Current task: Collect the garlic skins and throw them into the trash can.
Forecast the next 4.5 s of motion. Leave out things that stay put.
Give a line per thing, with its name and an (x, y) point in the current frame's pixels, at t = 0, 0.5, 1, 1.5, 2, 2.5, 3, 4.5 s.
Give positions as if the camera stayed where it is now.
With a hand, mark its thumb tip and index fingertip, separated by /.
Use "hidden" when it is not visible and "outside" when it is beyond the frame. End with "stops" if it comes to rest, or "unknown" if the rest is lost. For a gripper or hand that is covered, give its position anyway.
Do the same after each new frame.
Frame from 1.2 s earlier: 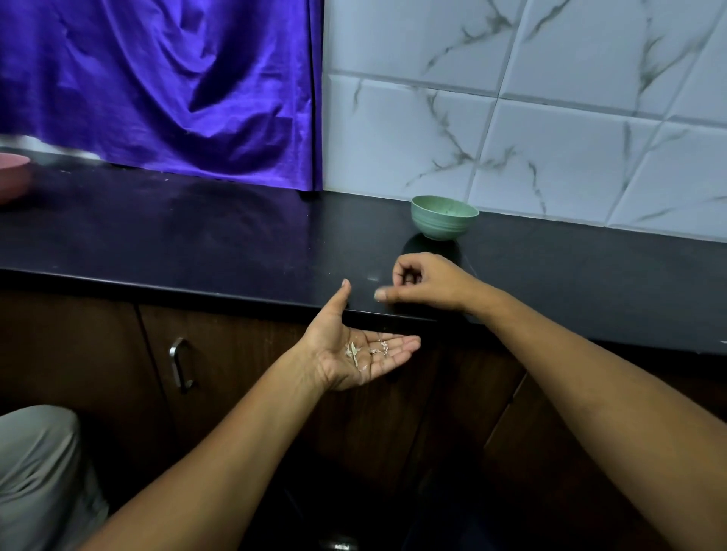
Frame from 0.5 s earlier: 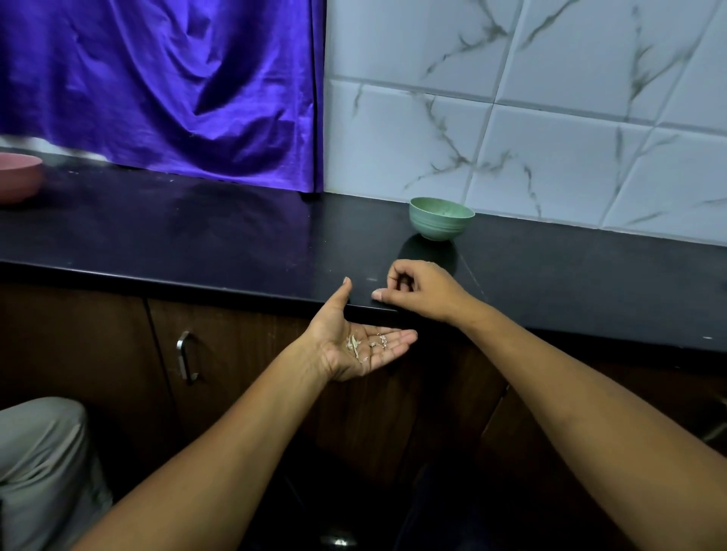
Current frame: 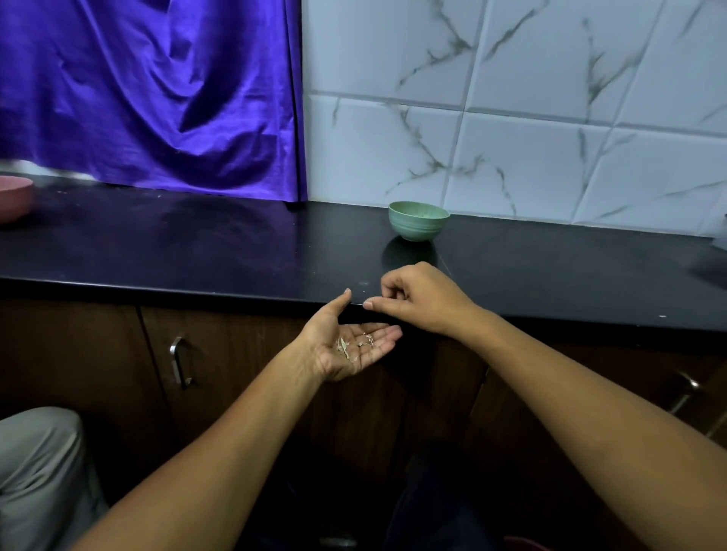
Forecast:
bunch of garlic skins: (351, 348) (458, 372) (571, 473) outside hidden hidden hidden hidden
left hand: (359, 289)/(394, 332) (475, 320)/(510, 362) (589, 434)/(615, 482) (571, 499)/outside (568, 503)/outside (566, 509)/outside (590, 493)/(582, 527) (381, 189)/(381, 198)
right hand: (367, 300)/(390, 307) (520, 298)/(502, 309) (620, 451)/(599, 458) (613, 548)/outside (571, 537)/(557, 546) (598, 543)/(588, 550) outside (435, 186)/(440, 204)

